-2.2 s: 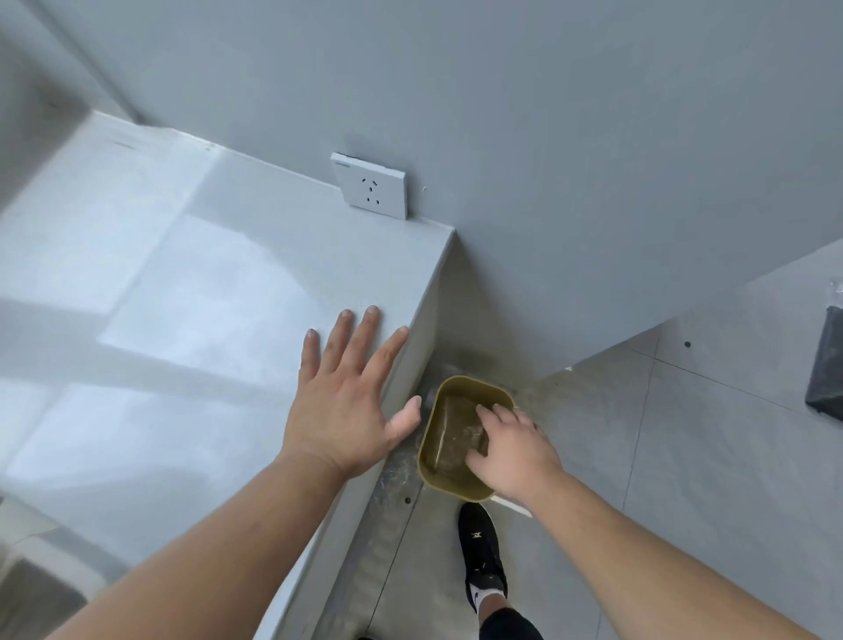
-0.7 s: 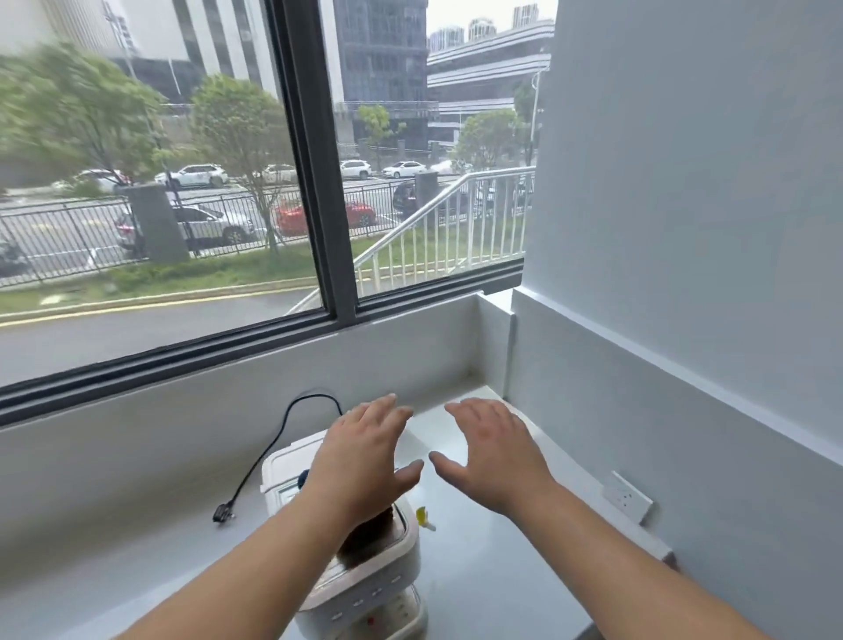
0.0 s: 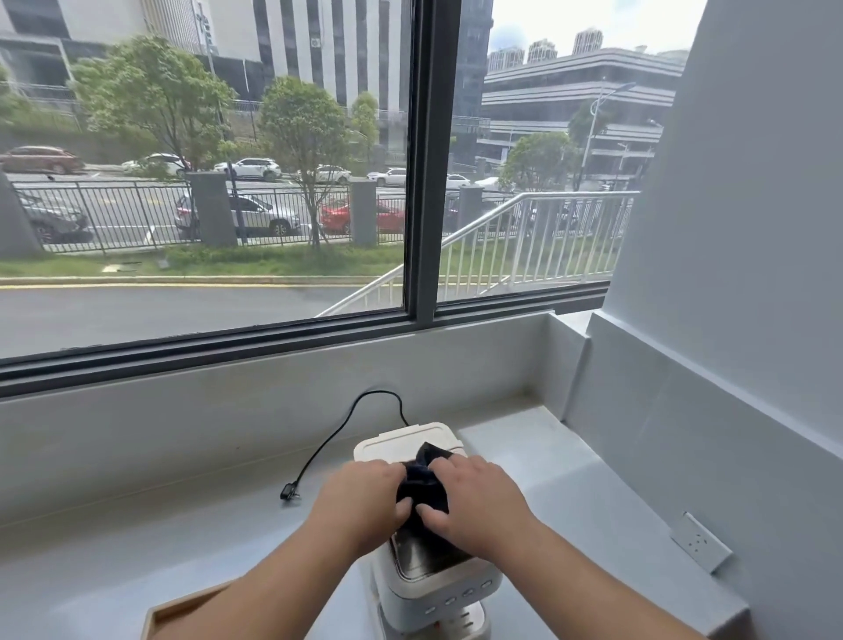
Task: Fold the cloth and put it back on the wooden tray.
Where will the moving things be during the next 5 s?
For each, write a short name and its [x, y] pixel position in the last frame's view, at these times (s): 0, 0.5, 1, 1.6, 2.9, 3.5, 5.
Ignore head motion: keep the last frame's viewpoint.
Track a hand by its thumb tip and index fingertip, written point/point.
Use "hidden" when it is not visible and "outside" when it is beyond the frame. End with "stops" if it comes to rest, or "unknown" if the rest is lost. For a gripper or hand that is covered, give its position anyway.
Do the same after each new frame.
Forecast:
dark navy cloth: [423, 480] [407, 480] [372, 465] [316, 451] [219, 405] [186, 486] [79, 442]
left hand: [408, 495]/[394, 489] [393, 435]/[385, 444] [343, 395]/[339, 408] [311, 372]/[301, 392] [141, 338]/[188, 357] [106, 451]/[126, 454] [16, 484]/[7, 488]
right hand: [421, 506]/[438, 483] [417, 469]/[428, 459] [415, 400]/[420, 414] [350, 356]/[376, 399] [261, 405]/[256, 422] [238, 392]/[224, 423] [114, 369]/[95, 362]

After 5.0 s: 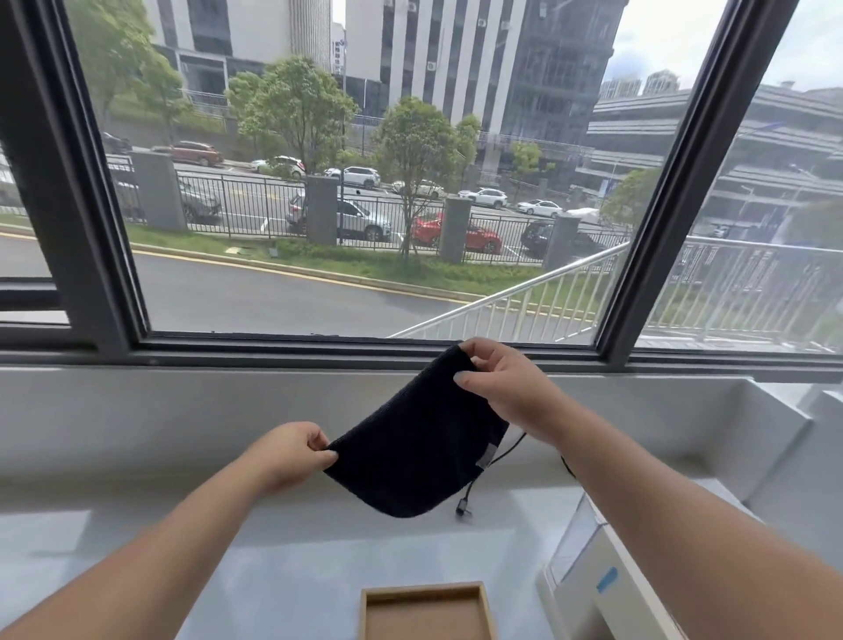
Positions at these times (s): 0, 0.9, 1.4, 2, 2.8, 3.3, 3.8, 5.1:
dark navy cloth: [419, 438] [449, 441] [472, 429] [476, 427] [446, 493] [438, 552] [434, 602] outside
left hand: [332, 457]/[325, 459] [428, 420]/[437, 419] [480, 397]/[493, 393] [435, 402]/[459, 412] [416, 488]/[413, 477] [411, 549]/[409, 533] [406, 596]/[402, 583] [398, 635]/[379, 621]
right hand: [458, 379]/[447, 370] [493, 431]/[481, 417] [511, 395]/[483, 395] [491, 411]/[476, 401] [470, 482]/[463, 477] [463, 541]/[457, 535] [459, 588]/[452, 582] [471, 620]/[467, 600]

